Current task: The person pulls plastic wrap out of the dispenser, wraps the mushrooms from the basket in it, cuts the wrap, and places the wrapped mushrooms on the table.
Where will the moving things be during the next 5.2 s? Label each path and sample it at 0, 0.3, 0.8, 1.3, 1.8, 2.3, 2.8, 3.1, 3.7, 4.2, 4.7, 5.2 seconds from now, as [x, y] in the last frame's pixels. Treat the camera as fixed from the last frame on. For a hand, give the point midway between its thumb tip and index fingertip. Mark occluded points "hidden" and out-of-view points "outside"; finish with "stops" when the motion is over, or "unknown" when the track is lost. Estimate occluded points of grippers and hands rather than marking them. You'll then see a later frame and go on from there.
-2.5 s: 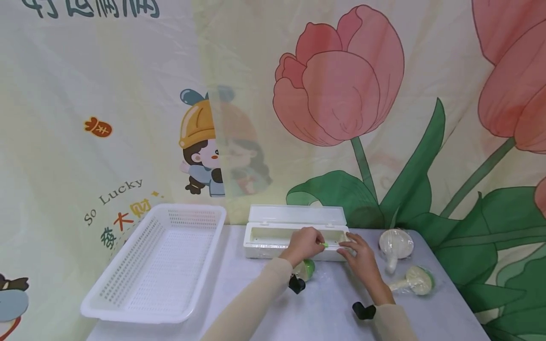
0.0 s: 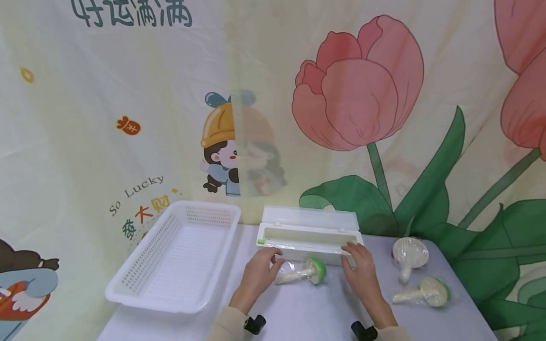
green-capped mushroom in plastic wrap: [305, 273] [306, 273] [307, 279] [306, 289] [305, 293] [303, 285] [301, 287] [301, 288] [298, 286] [296, 289] [296, 287] [297, 294]
left hand: [280, 259] [293, 280] [287, 288] [278, 302] [276, 307] [270, 286] [274, 297] [272, 293] stops
right hand: [341, 255] [325, 270] [325, 276] [328, 288] [330, 289] [318, 282] [319, 284] [320, 287] [313, 288] [316, 287] [317, 290] [319, 292]

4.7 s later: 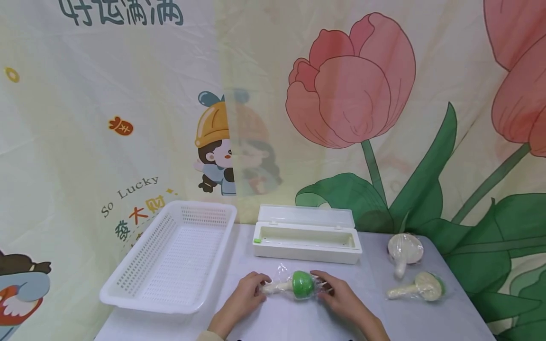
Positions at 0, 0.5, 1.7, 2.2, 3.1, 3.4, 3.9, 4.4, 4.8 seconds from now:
green-capped mushroom in plastic wrap: [293, 285] [293, 292] [297, 288] [297, 286] [298, 283] [300, 284] [309, 283] [323, 281] [332, 281]
left hand: [264, 291] [265, 293] [266, 290] [269, 288] [270, 291] [274, 293] [284, 292] [298, 291] [308, 291]
right hand: [313, 288] [315, 289] [315, 287] [315, 292] [316, 280] [317, 282] [330, 283] [344, 281] [353, 279]

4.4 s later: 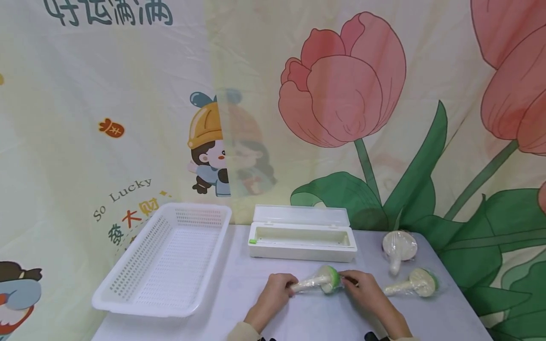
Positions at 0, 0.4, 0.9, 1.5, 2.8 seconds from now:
green-capped mushroom in plastic wrap: [319, 280] [328, 280] [338, 277] [348, 272] hidden
left hand: [294, 291] [304, 291] [314, 289] [327, 284] unknown
right hand: [339, 279] [348, 277] [358, 273] [368, 266] unknown

